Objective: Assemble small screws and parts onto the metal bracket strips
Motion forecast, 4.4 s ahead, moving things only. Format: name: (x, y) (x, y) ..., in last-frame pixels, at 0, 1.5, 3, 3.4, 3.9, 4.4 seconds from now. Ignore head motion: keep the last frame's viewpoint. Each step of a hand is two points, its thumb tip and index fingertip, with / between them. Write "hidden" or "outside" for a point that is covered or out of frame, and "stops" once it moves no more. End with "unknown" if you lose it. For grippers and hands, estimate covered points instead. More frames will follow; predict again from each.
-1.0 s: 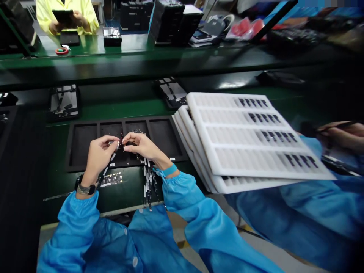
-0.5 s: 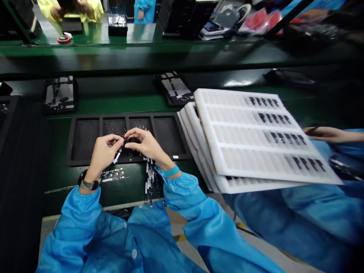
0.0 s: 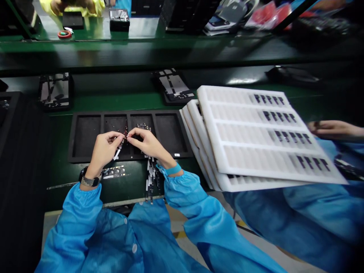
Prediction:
flex cable strip with small board: (118, 152) (122, 151) (120, 152) (120, 151) (80, 118) (75, 116)
left hand: (125, 136)/(125, 138) (130, 139)/(125, 137) (124, 139)/(120, 137) (123, 138)/(120, 137) (67, 122)/(61, 118) (69, 125)/(64, 122)
right hand: (127, 138)/(128, 140) (123, 145)/(129, 147) (120, 138)/(125, 140) (122, 137)/(126, 139) (121, 128)/(122, 128) (113, 127)/(112, 128)

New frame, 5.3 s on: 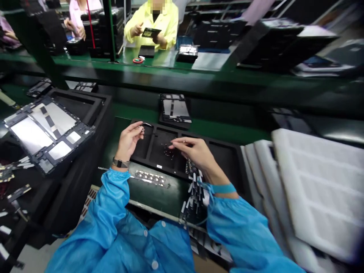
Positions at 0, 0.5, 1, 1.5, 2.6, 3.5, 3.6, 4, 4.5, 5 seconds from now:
flex cable strip with small board: (146, 124) (150, 129) (151, 131) (154, 132) (171, 139) (172, 139) (173, 139) (175, 139) (153, 97) hidden
left hand: (143, 128)/(141, 123) (150, 132)/(146, 129) (153, 134)/(149, 131) (157, 135)/(151, 132) (176, 144)/(166, 140) (177, 144)/(167, 140) (177, 144)/(167, 140) (179, 145)/(167, 141) (151, 103)/(152, 97) (142, 102)/(141, 103)
right hand: (170, 140)/(170, 143) (173, 153)/(173, 155) (175, 152)/(173, 152) (169, 151)/(169, 153) (174, 149)/(171, 151) (174, 150)/(171, 152) (174, 149)/(171, 151) (174, 148)/(172, 151) (186, 142)/(182, 143) (185, 146)/(182, 143)

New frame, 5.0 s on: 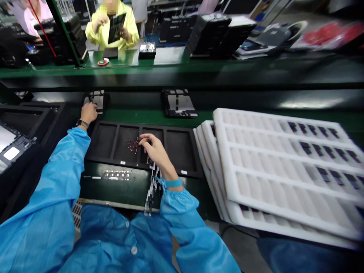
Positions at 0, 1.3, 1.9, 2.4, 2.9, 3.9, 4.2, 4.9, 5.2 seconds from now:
flex cable strip with small board: hidden (89, 180) (115, 170) (119, 172) (118, 174) (97, 150) (91, 153) (90, 154) (79, 149)
left hand: (101, 105)/(101, 106) (129, 178)/(128, 178) (115, 154)/(114, 151) (120, 156)/(117, 153) (123, 160)/(120, 155) (85, 153)/(83, 144) (82, 157)/(78, 152) (83, 159)/(77, 157) (71, 158)/(66, 156)
right hand: (141, 139)/(140, 137) (126, 150)/(128, 151) (119, 157)/(121, 159) (121, 158)/(122, 160) (119, 161)/(122, 163) (133, 140)/(130, 139) (130, 140)/(129, 141) (128, 146)/(125, 148) (129, 145)/(127, 145)

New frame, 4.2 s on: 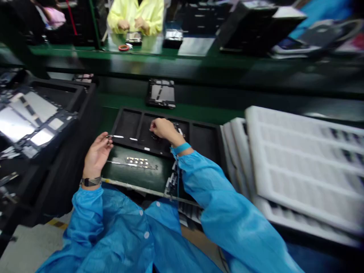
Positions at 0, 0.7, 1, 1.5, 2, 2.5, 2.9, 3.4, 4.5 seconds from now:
flex cable strip with small board: (118, 136) (118, 137) (108, 131) (115, 134) (118, 135) (118, 133) (121, 131) (132, 133) (133, 137)
left hand: (109, 139)/(107, 133) (110, 142)/(106, 138) (100, 139)/(95, 136) (107, 140)/(102, 138) (108, 141)/(103, 138) (107, 141)/(103, 138) (112, 139)/(109, 136) (132, 138)/(126, 136) (136, 141)/(130, 139)
right hand: (153, 130)/(153, 131) (152, 135)/(148, 136) (152, 135)/(150, 134) (149, 136)/(149, 136) (148, 137)/(146, 137) (146, 136)/(145, 132) (149, 129)/(147, 130) (143, 141)/(141, 144) (141, 144)/(140, 147)

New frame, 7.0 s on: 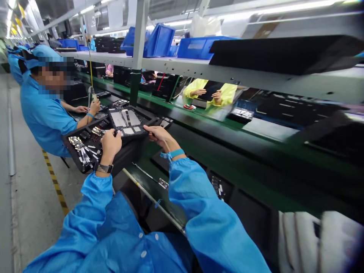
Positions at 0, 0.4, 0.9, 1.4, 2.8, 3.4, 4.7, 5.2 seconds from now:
black tablet chassis with silver panels: (127, 122) (167, 121) (174, 162) (174, 163) (178, 164) (177, 163) (163, 177) (132, 147)
left hand: (121, 132)/(120, 133) (146, 133)/(142, 125) (156, 169)/(153, 163) (169, 146)/(172, 145) (178, 147)/(179, 145) (161, 147)/(158, 144) (148, 159)/(146, 159) (115, 134)/(118, 129)
right hand: (140, 123)/(149, 132) (183, 137)/(184, 148) (179, 179)/(184, 186) (186, 150)/(183, 147) (202, 147)/(198, 148) (197, 159)/(197, 162) (177, 162)/(174, 159) (166, 146)/(160, 148)

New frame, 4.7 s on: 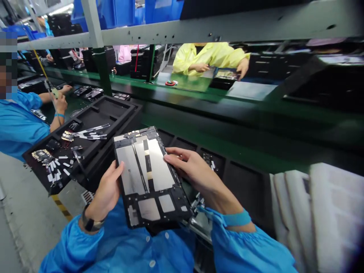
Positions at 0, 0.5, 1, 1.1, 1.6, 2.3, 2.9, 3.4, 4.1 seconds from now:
black tablet chassis with silver panels: (149, 177) (105, 152) (101, 158) (98, 155) (82, 121) (80, 118) (73, 122) (75, 122) (77, 123)
left hand: (127, 163)/(127, 160) (78, 142)/(83, 135) (78, 146)/(84, 140) (75, 143)/(82, 137) (64, 118)/(68, 109) (79, 97)/(87, 95) (83, 111)/(96, 116) unknown
right hand: (160, 157)/(158, 151) (140, 145)/(138, 145) (100, 123)/(95, 123) (99, 115)/(97, 117) (141, 108)/(145, 115) (152, 122)/(155, 127) (164, 130)/(161, 130) (190, 152)/(188, 151) (193, 144)/(190, 145)

